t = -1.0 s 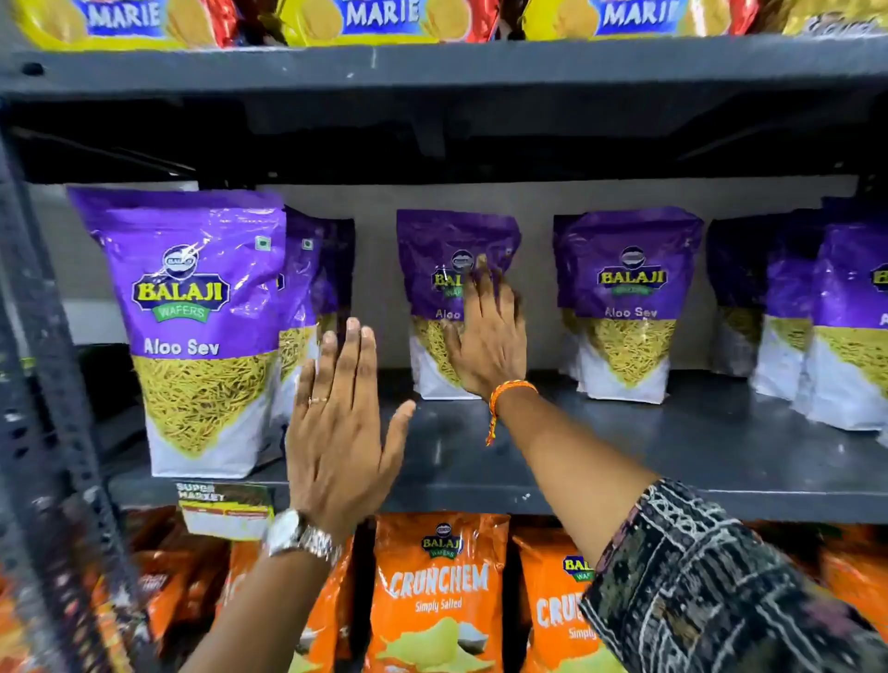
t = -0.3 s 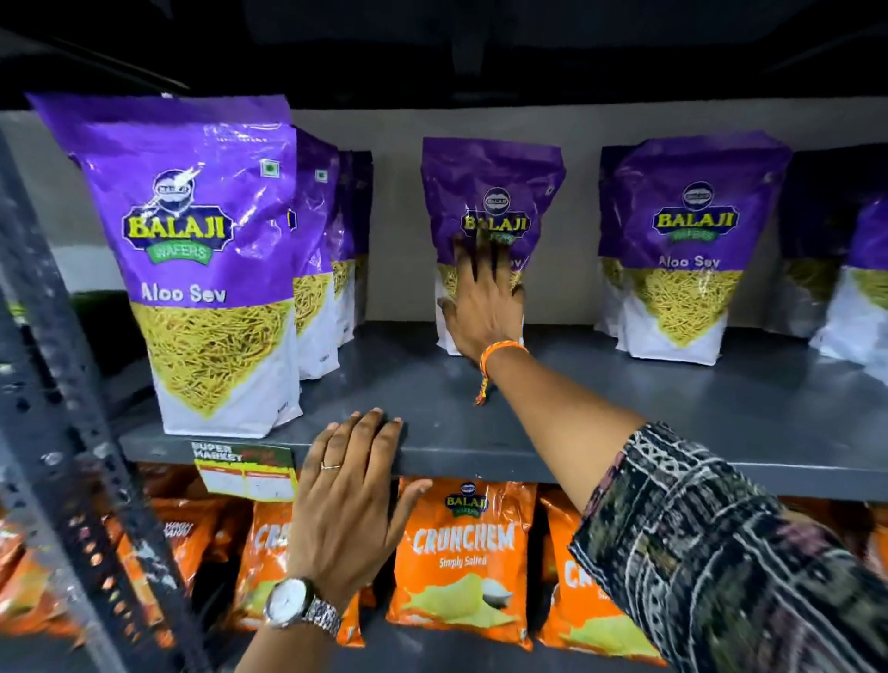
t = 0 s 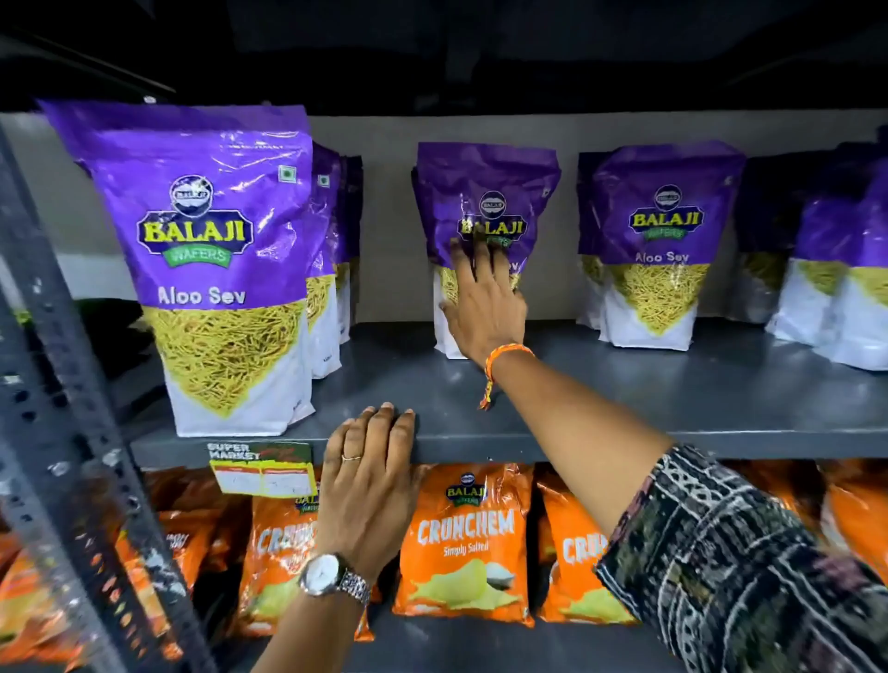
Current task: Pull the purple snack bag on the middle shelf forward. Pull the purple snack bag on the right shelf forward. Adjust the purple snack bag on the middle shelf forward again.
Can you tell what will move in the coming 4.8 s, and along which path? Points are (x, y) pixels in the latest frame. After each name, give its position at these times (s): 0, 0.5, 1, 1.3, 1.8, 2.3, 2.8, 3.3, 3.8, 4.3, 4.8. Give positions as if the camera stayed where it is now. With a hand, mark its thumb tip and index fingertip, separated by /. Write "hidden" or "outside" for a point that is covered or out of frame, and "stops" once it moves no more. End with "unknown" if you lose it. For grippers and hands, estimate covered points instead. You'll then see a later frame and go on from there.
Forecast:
purple Balaji Aloo Sev bag: (484, 250) (493, 269) (517, 286) (516, 289) (498, 273) stops
purple Balaji Aloo Sev bag: (660, 247) (660, 247) (660, 247) (660, 247) (660, 247) (660, 247) (660, 247) (660, 247) (667, 244) (664, 244) (719, 253)
left hand: (415, 458)/(397, 414) (408, 462)/(398, 420) (412, 458)/(400, 423) (413, 466)/(401, 424) (414, 461)/(399, 422) (412, 461)/(395, 421) (437, 467)/(403, 423) (648, 439)/(617, 370) (652, 450)/(594, 412) stops
right hand: (443, 307)/(462, 247) (447, 335)/(466, 256) (453, 370)/(483, 279) (454, 373)/(487, 284) (440, 353)/(484, 280) (438, 351)/(481, 281) (565, 294)/(593, 238) (683, 288)/(715, 235) (621, 293)/(656, 237) (624, 303)/(655, 245) (676, 317)/(711, 249)

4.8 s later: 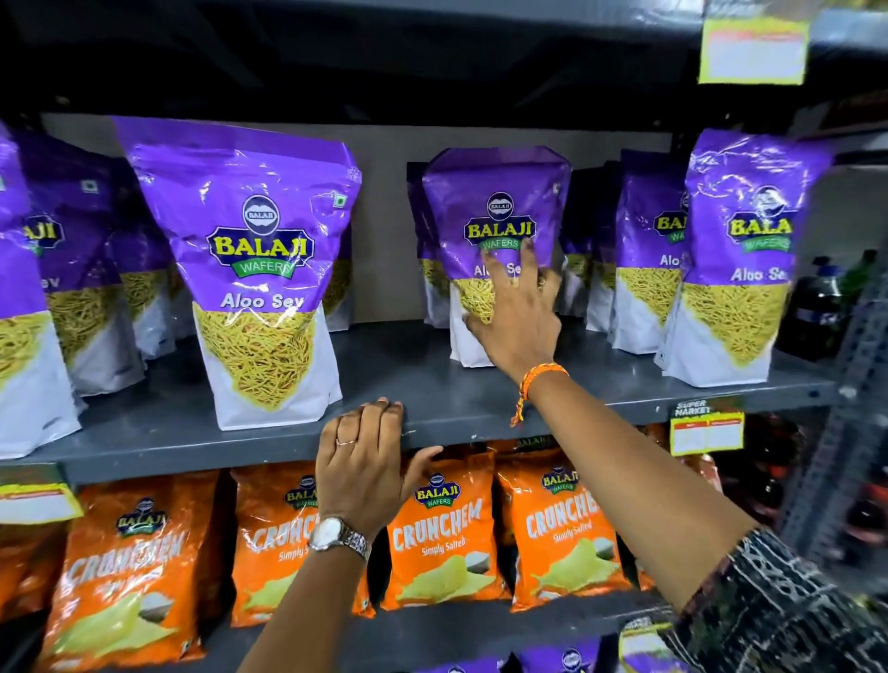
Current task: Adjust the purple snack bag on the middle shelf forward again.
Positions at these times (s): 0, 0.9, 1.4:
purple Balaji Aloo Sev bag: (497, 257) (539, 268) (545, 268)
right hand: (467, 315)/(488, 253) (499, 347)/(529, 269) (504, 336)/(545, 259)

